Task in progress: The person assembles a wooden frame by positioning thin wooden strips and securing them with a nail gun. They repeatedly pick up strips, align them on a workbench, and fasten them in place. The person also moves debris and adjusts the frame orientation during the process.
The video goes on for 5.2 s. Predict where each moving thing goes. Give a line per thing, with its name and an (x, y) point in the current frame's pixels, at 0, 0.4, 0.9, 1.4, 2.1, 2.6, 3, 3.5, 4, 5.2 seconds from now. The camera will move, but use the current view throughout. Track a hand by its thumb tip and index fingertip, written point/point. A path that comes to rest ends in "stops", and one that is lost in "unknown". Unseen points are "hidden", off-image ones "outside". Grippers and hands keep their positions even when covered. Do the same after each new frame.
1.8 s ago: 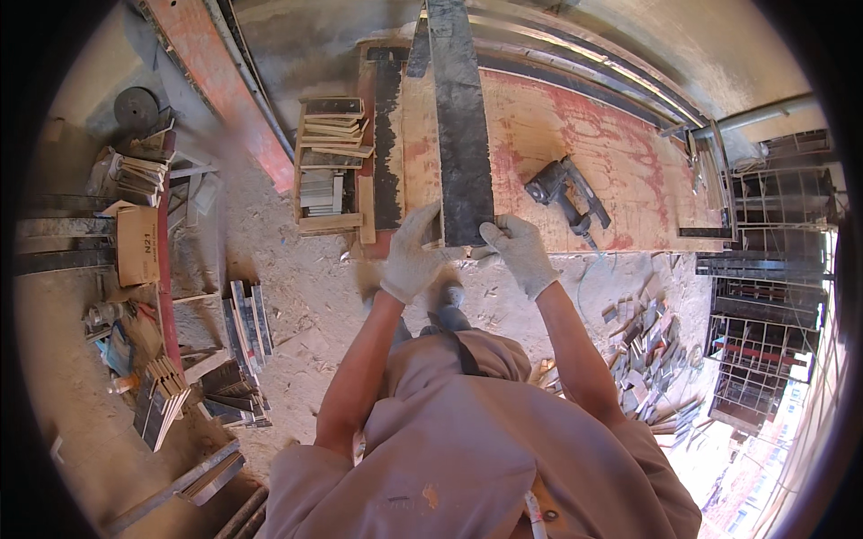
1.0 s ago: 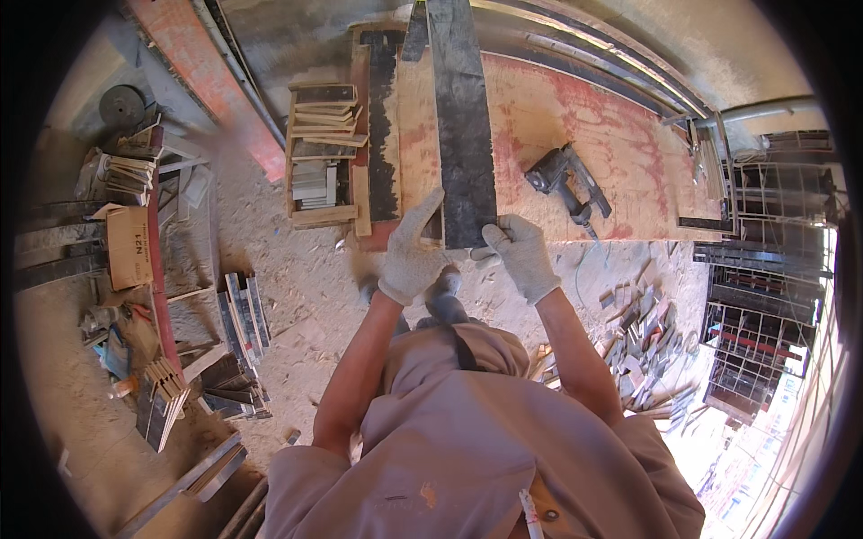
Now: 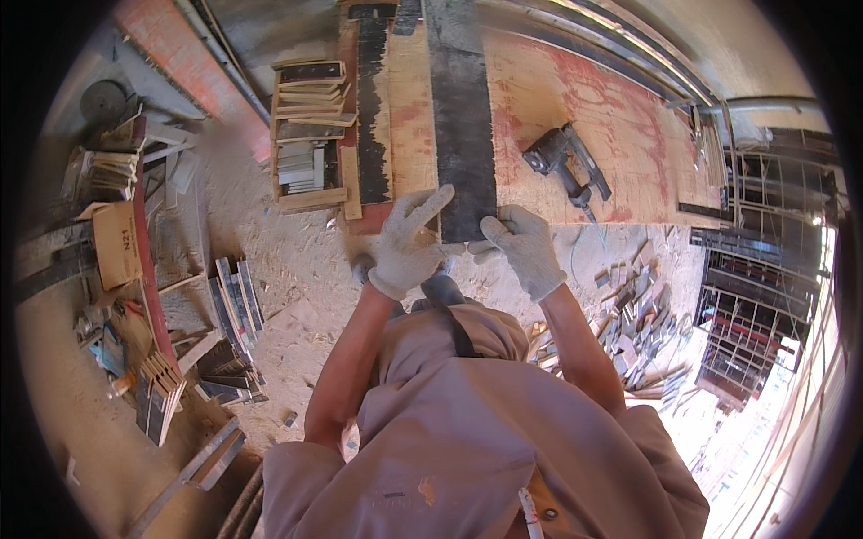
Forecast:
black pneumatic nail gun: (564, 162) (564, 162) (563, 160) (556, 222) (568, 296) (566, 295) (563, 293) (557, 302) (564, 305) (564, 274)
wooden frame with black boards: (461, 115) (450, 111) (453, 71) (445, 126) (465, 125) (467, 126) (465, 127) (467, 126) (469, 125) (478, 109)
left hand: (465, 253)/(448, 191) (456, 255)/(443, 207) (449, 266)/(429, 232) (453, 260)/(437, 215) (461, 251)/(456, 204) (463, 252)/(460, 206) (461, 253)/(462, 210) (442, 245)/(465, 213) (440, 246)/(463, 210) (454, 228)/(453, 199)
right hand: (485, 220)/(484, 226) (499, 212)/(491, 215) (551, 183)/(574, 162) (545, 227)/(541, 228) (582, 365)/(543, 334) (570, 382)/(540, 331) (550, 353)/(536, 331) (548, 370)/(533, 332) (555, 375)/(542, 334) (580, 306)/(558, 263)

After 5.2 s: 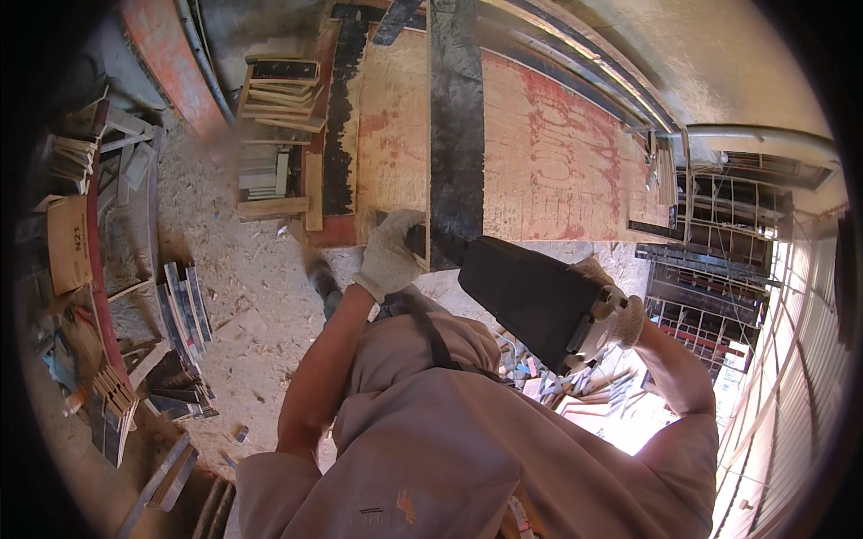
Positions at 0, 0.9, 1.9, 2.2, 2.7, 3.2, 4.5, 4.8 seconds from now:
black pneumatic nail gun: (542, 299) (585, 171) outside outside outside (571, 56) (525, 366) (583, 325)
wooden frame with black boards: (456, 128) (440, 91) (429, 105) (425, 112) (417, 133) (374, 136) (609, 87) (609, 87)
left hand: (421, 247)/(422, 217) (383, 167)/(380, 143) (437, 4)/(417, 21) (424, 9)/(412, 20) (425, 12)/(412, 21) (397, 27)/(393, 20) (617, 262)/(616, 259) (627, 227)/(624, 223)
right hand: (553, 328)/(532, 287) (578, 210)/(566, 202) outside outside outside (567, 63)/(568, 63) (504, 370)/(502, 370) (568, 337)/(564, 337)

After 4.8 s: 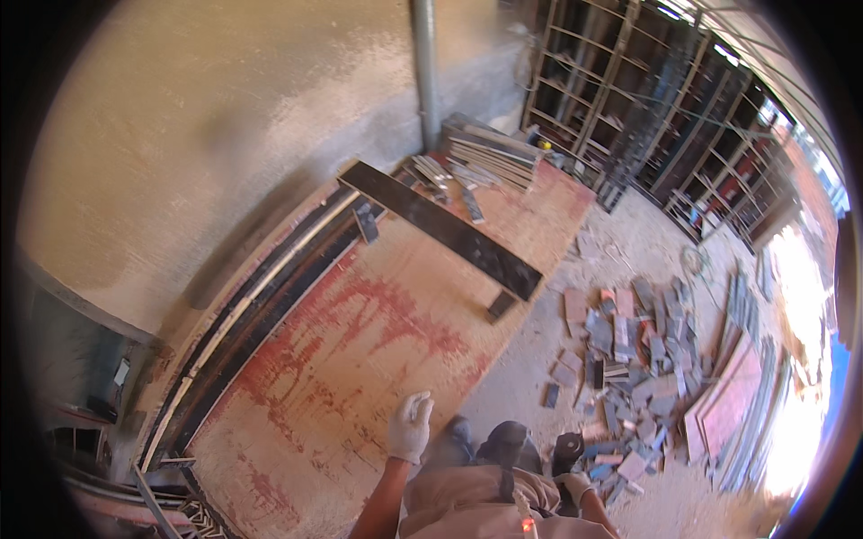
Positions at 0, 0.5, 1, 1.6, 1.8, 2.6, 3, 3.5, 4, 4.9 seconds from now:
black pneumatic nail gun: (568, 455) (536, 267) (516, 246) (523, 246) stops
wooden frame with black boards: (270, 283) (270, 283) (270, 283) (296, 239) (267, 207) (440, 425) (433, 414) (430, 423) (444, 406) (340, 509)
left hand: (428, 402)/(426, 395) (396, 431)/(393, 430) (218, 393)/(231, 398) (150, 358)/(153, 358) (109, 420)/(100, 421) (346, 517)/(358, 498) (339, 492)/(346, 487) (463, 404)/(434, 395) (462, 396)/(444, 404) outside
right hand: (554, 487)/(555, 486) (540, 281)/(550, 263) (534, 260)/(531, 273) (574, 294)/(574, 296) (547, 264)/(546, 268) (521, 326)/(508, 334) (549, 315)/(538, 325) (528, 270)/(513, 285) (542, 276)/(536, 293) (353, 509)/(344, 489)

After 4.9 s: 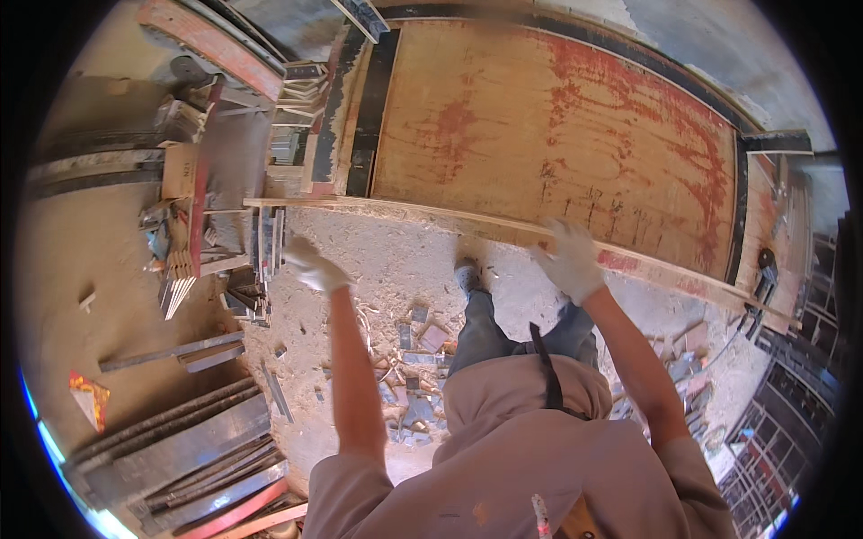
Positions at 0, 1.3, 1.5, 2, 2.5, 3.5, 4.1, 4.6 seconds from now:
wooden frame with black boards: (519, 229) (574, 246) (595, 244) (635, 253) (643, 271) (624, 260) (511, 199) (511, 199)
left hand: (298, 247)/(292, 240) (308, 208)/(319, 208) (500, 240)/(490, 215) (694, 296)/(699, 264) (688, 296)/(682, 280) (640, 275)/(656, 268) (397, 388)/(392, 386) (355, 392)/(361, 394)
right hand: (536, 246)/(551, 221) (517, 265)/(523, 259) (574, 355)/(568, 362) (511, 443)/(494, 442) (519, 409)/(503, 412) (671, 415)/(662, 406) outside (153, 491)/(155, 483)

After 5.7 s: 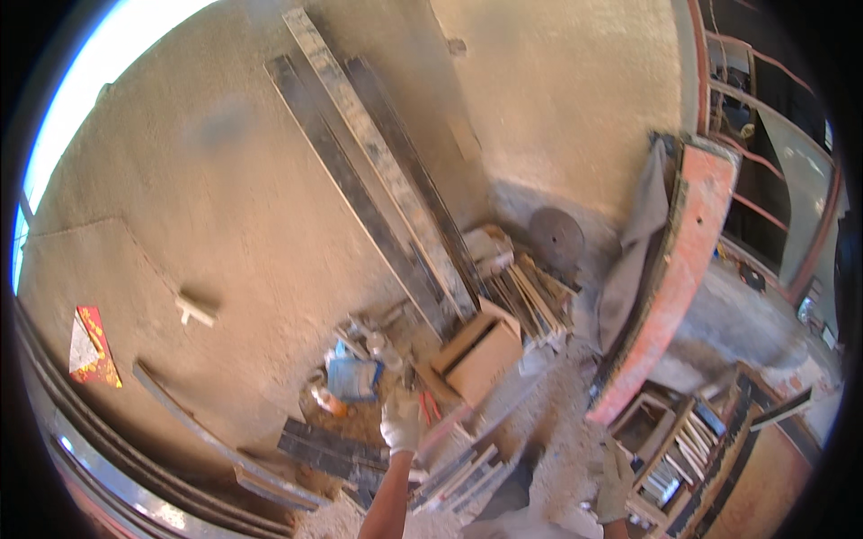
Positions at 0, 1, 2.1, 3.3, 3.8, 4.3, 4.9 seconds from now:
long weathered gray wooden strip: (384, 168) (422, 113) (752, 466) hidden hidden hidden hidden
long black wooden strip: (353, 202) (353, 202) (353, 202) (353, 202) (328, 124) (791, 185) (741, 468)
left hand: (414, 405)/(396, 392) (422, 119)/(392, 103) (646, 444)/(671, 420) (409, 250)/(359, 255) (377, 173)/(357, 166) (746, 338)/(754, 280) (676, 452)/(688, 441)
right hand: (609, 454)/(607, 441) (677, 314)/(661, 295) (696, 444)/(698, 445) (635, 478)/(632, 481) (655, 432)/(656, 431) (657, 369)/(660, 370) (749, 480)/(742, 455)

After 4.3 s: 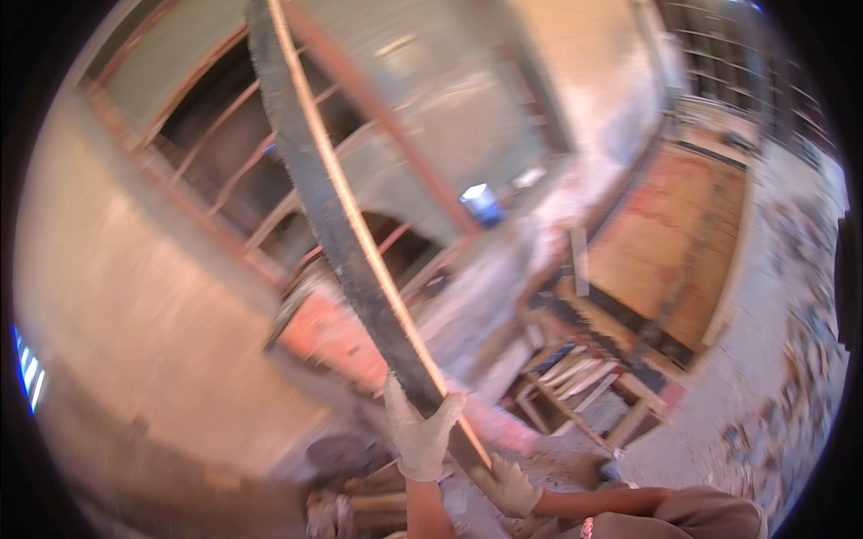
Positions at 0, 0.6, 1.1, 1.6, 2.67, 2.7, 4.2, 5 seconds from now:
long black wooden strip: (344, 243) (618, 333) (612, 303) (627, 257) (638, 290) (628, 297) (719, 241) (719, 241)
left hand: (461, 400)/(410, 360) (564, 454)/(560, 433) (544, 399)/(548, 394) (570, 311)/(568, 299) (501, 431)/(474, 407) (502, 434)/(477, 411) (603, 446)/(602, 438) (764, 392)/(760, 389)
right hand: (468, 470)/(476, 453) (636, 305)/(606, 320) (620, 367)/(616, 381) (673, 466)/(679, 466) (657, 224)/(654, 247) (654, 242)/(651, 266) outside (764, 511)/(756, 515)

